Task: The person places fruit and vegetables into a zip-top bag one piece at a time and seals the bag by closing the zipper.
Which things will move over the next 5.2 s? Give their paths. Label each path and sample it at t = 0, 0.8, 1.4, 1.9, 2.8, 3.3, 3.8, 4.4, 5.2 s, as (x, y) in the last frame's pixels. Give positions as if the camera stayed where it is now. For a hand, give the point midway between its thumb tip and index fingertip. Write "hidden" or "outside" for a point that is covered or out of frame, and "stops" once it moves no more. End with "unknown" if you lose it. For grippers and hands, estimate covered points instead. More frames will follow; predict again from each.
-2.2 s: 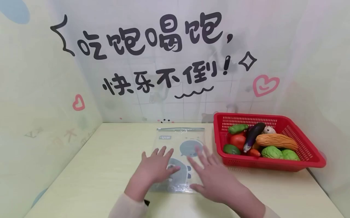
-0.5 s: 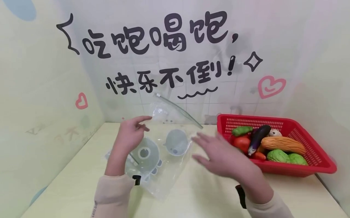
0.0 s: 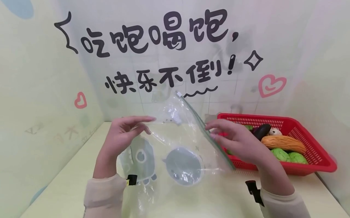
clear zip-top bag: (172, 154) (187, 167) (198, 152) (203, 151) (203, 149) (203, 150) (203, 150) (206, 152) (204, 156)
orange ridged gourd: (283, 144) (283, 144) (283, 144) (283, 144) (283, 144) (275, 133) (268, 123) hidden (213, 155)
left hand: (145, 123) (188, 144) (167, 136) (173, 143) (176, 141) (176, 142) (177, 143) (182, 144) (183, 140)
right hand: (203, 134) (199, 141) (218, 127) (222, 122) (257, 130) unknown

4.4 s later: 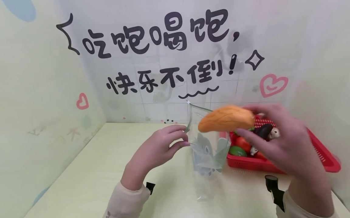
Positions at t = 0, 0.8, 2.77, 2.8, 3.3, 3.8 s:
clear zip-top bag: (207, 153) (205, 157) (193, 142) (194, 142) (191, 140) (194, 141)
orange ridged gourd: hidden (212, 157) (192, 172) (192, 172) (187, 168) (190, 170)
long purple eggplant: (262, 133) (262, 133) (256, 145) (255, 144) (255, 128) (249, 65)
left hand: (183, 144) (184, 140) (163, 117) (164, 117) (165, 116) (170, 118)
right hand: (234, 122) (211, 132) (246, 149) (247, 148) (248, 126) (254, 63)

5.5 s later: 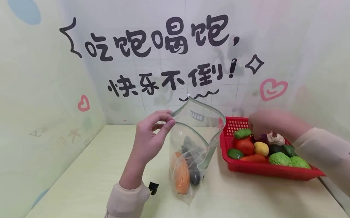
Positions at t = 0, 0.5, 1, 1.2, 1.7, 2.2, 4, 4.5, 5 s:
clear zip-top bag: (192, 148) (190, 149) (190, 149) (190, 149) (190, 149) (188, 151) stops
orange ridged gourd: (181, 174) (179, 175) (179, 174) (179, 174) (179, 175) (177, 181) (174, 184) stops
long purple eggplant: (192, 170) (190, 171) (190, 170) (190, 170) (190, 171) (190, 177) (187, 175) stops
light green cabbage: (279, 160) (281, 158) (283, 156) (266, 127) (209, 106) (178, 167) (168, 172) stops
black avocado: (276, 150) (276, 150) (276, 150) (276, 150) (276, 150) hidden hidden hidden (268, 141)
left hand: (169, 123) (165, 123) (166, 123) (166, 123) (167, 124) (166, 124) (162, 124) stops

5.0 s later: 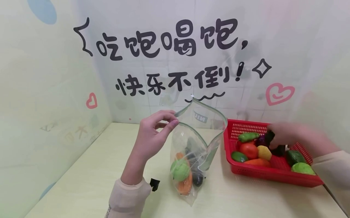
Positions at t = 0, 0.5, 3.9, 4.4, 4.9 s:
light green cabbage: (302, 170) hidden hidden (278, 139) (244, 110)
black avocado: (275, 144) (233, 97) (189, 149) (190, 149) (185, 152)
right hand: (261, 142) (224, 95) unknown

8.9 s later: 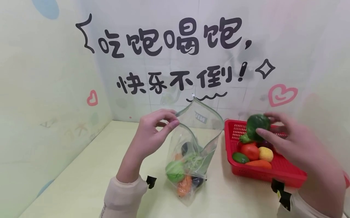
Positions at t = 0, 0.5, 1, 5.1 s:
dark green pepper: (258, 127) (200, 126) (178, 152) (178, 154)
green lime: (240, 158) (240, 158) (240, 158) (202, 112)
right hand: (252, 123) (213, 121) (222, 126) (197, 115)

